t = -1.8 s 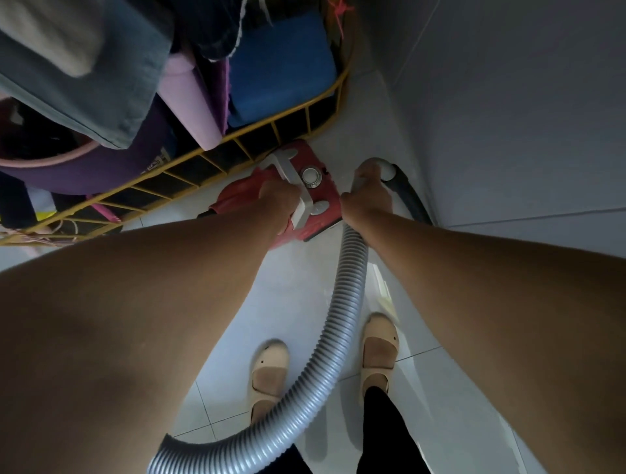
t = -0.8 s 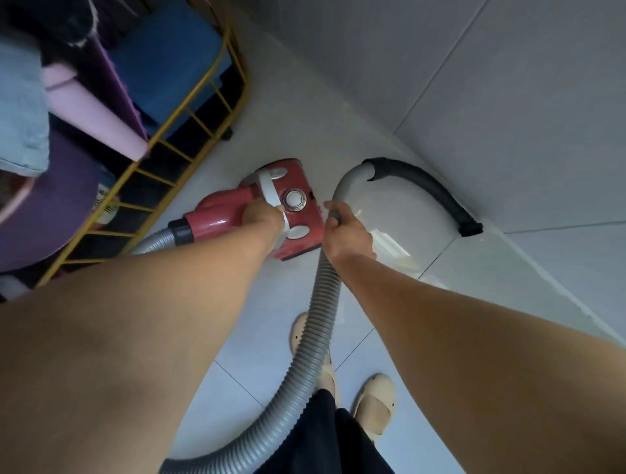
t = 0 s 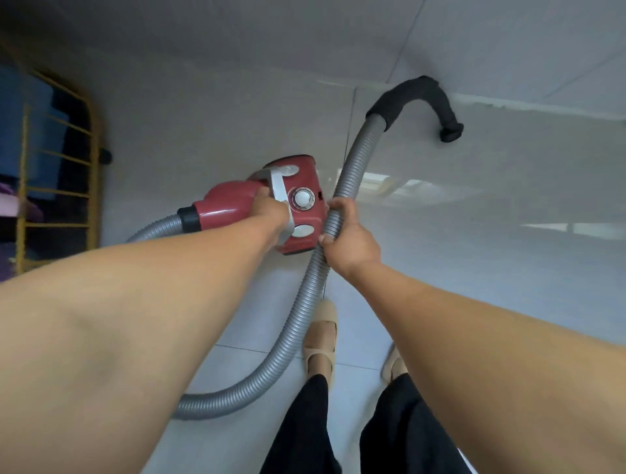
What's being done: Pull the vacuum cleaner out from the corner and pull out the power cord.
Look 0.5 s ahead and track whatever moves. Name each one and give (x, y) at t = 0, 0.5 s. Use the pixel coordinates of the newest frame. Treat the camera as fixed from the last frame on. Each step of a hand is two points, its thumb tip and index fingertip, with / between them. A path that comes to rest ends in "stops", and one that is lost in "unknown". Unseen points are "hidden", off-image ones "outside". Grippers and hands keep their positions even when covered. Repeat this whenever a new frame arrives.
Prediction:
red canister vacuum cleaner: (266, 203) (376, 205)
gray ribbed vacuum hose with black nozzle: (315, 279) (407, 287)
left hand: (282, 202)/(276, 192) (414, 199)/(393, 202)
right hand: (326, 235)/(328, 206) (416, 251)/(431, 251)

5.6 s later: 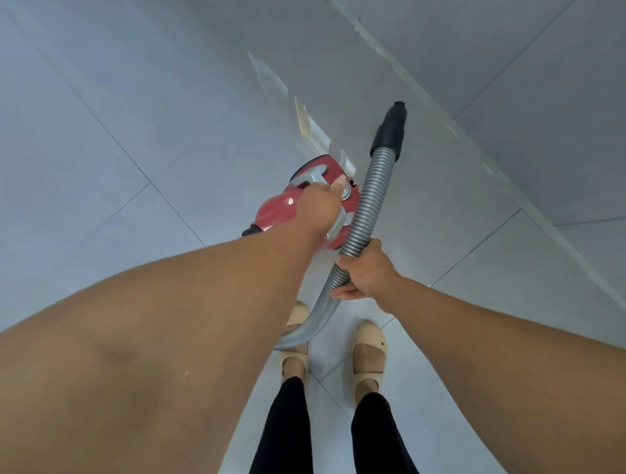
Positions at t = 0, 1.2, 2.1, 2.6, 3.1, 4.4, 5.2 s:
red canister vacuum cleaner: (305, 203) (306, 212) (306, 212) (306, 212) (306, 212) (306, 212) (298, 224)
gray ribbed vacuum hose with black nozzle: (344, 269) (215, 354) (161, 417) (132, 419) (129, 309) stops
left hand: (344, 176)/(347, 198) outside outside outside outside (327, 193)/(330, 192) (324, 174)/(312, 162)
right hand: (336, 260)/(352, 251) outside outside outside outside (377, 210)/(379, 200) (375, 183)/(370, 178)

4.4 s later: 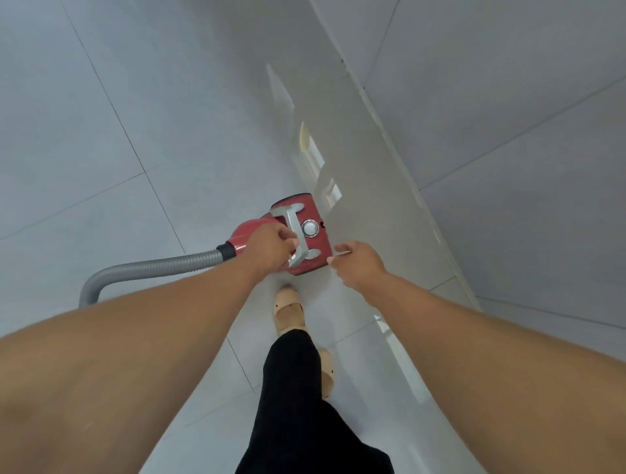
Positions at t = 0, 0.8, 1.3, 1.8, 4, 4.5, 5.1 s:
red canister vacuum cleaner: (282, 235) (278, 235) (249, 243) (232, 249) (229, 248) stops
black power cord with plug: hidden hidden hidden hidden (292, 224) (301, 227) (321, 243)
left hand: (293, 238)/(297, 237) (301, 212)/(294, 199) (262, 225)/(262, 209) (245, 230)/(247, 225) (246, 234)/(251, 233) stops
right hand: (327, 260)/(332, 252) (339, 231)/(338, 224) (311, 251)/(310, 241) (295, 242)/(294, 229) (301, 216)/(301, 204) (319, 225)/(317, 222) (310, 231)/(307, 223)

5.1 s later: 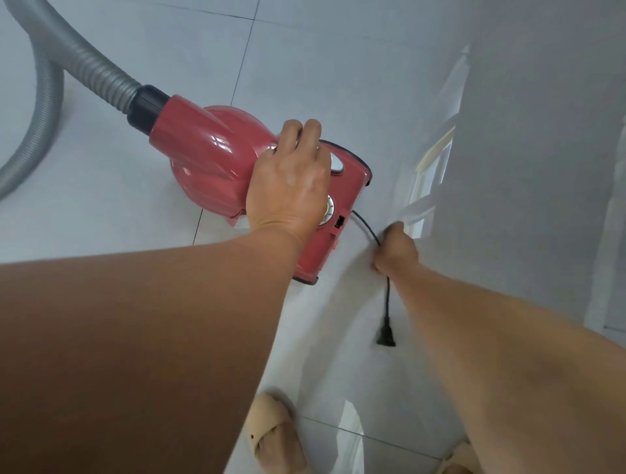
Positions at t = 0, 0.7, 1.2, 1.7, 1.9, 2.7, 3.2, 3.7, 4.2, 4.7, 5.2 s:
red canister vacuum cleaner: (259, 179) (259, 177) (257, 176) (254, 179) (230, 186) (169, 202) (169, 200) (172, 198) (170, 199) (169, 197) (173, 194)
black power cord with plug: (386, 279) (416, 234) (403, 242) (462, 258) (440, 255) (364, 245) (359, 237) (321, 218) (439, 258) (486, 220) (398, 257)
left hand: (297, 172)/(304, 179) (297, 168)/(305, 176) (294, 173)/(302, 181) (291, 175)/(301, 180) (264, 173)/(276, 171) (203, 180)/(214, 179) (203, 182)/(214, 184) (207, 183)/(218, 186) (203, 185)/(221, 190) (201, 183)/(221, 190) (207, 190)/(222, 191)
right hand: (386, 250)/(390, 236) (373, 227)/(375, 215) (418, 241)/(416, 232) (351, 217)/(343, 216) (331, 212)/(329, 209) (373, 250)/(376, 230) (319, 225)/(314, 226) (338, 225)/(333, 209) (384, 246)/(380, 244) (299, 229)/(299, 222) (412, 257)/(410, 257)

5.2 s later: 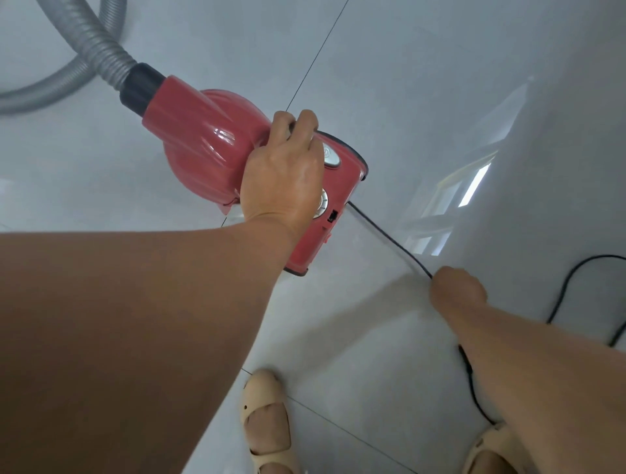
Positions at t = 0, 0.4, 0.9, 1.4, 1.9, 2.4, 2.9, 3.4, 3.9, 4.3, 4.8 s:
black power cord with plug: (432, 278) (565, 273) (382, 236) (490, 283) (491, 264) (530, 278) (548, 270) (596, 283) (551, 290) (578, 289) (545, 293)
right hand: (449, 283)/(444, 281) (354, 219)/(350, 220) (392, 236)/(393, 219) (438, 276)/(435, 269) (363, 232)/(359, 234) (427, 267)/(426, 262) (398, 250)/(395, 249) (353, 222)/(354, 206) (445, 276)/(438, 272) (353, 224)/(348, 225) (449, 290)/(445, 284)

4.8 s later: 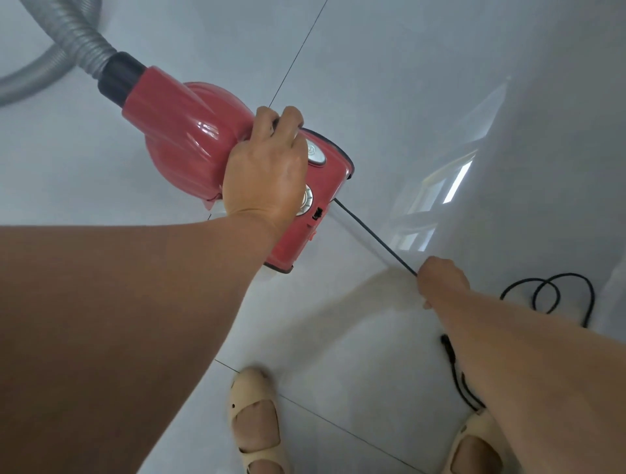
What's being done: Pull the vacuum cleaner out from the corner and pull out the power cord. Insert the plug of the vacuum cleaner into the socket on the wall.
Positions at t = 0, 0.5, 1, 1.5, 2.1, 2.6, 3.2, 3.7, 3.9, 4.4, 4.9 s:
black power cord with plug: (523, 283) (535, 313) (565, 276) (533, 286) (520, 315) (520, 315) (518, 323) (529, 340) (555, 361) outside hidden
left hand: (273, 161)/(285, 167) (274, 157)/(284, 162) (274, 161)/(289, 175) (276, 163)/(290, 169) (279, 155)/(282, 154) (406, 305)/(415, 299) (420, 336)/(419, 335) (445, 336)/(456, 343) (478, 351)/(490, 361) unknown
right hand: (432, 283)/(428, 277) (396, 290)/(394, 277) (333, 211)/(333, 216) (395, 254)/(393, 251) (390, 294)/(386, 273) (463, 373)/(460, 352) (458, 350)/(467, 340) (453, 335)/(457, 333) (482, 352)/(476, 350) outside unknown

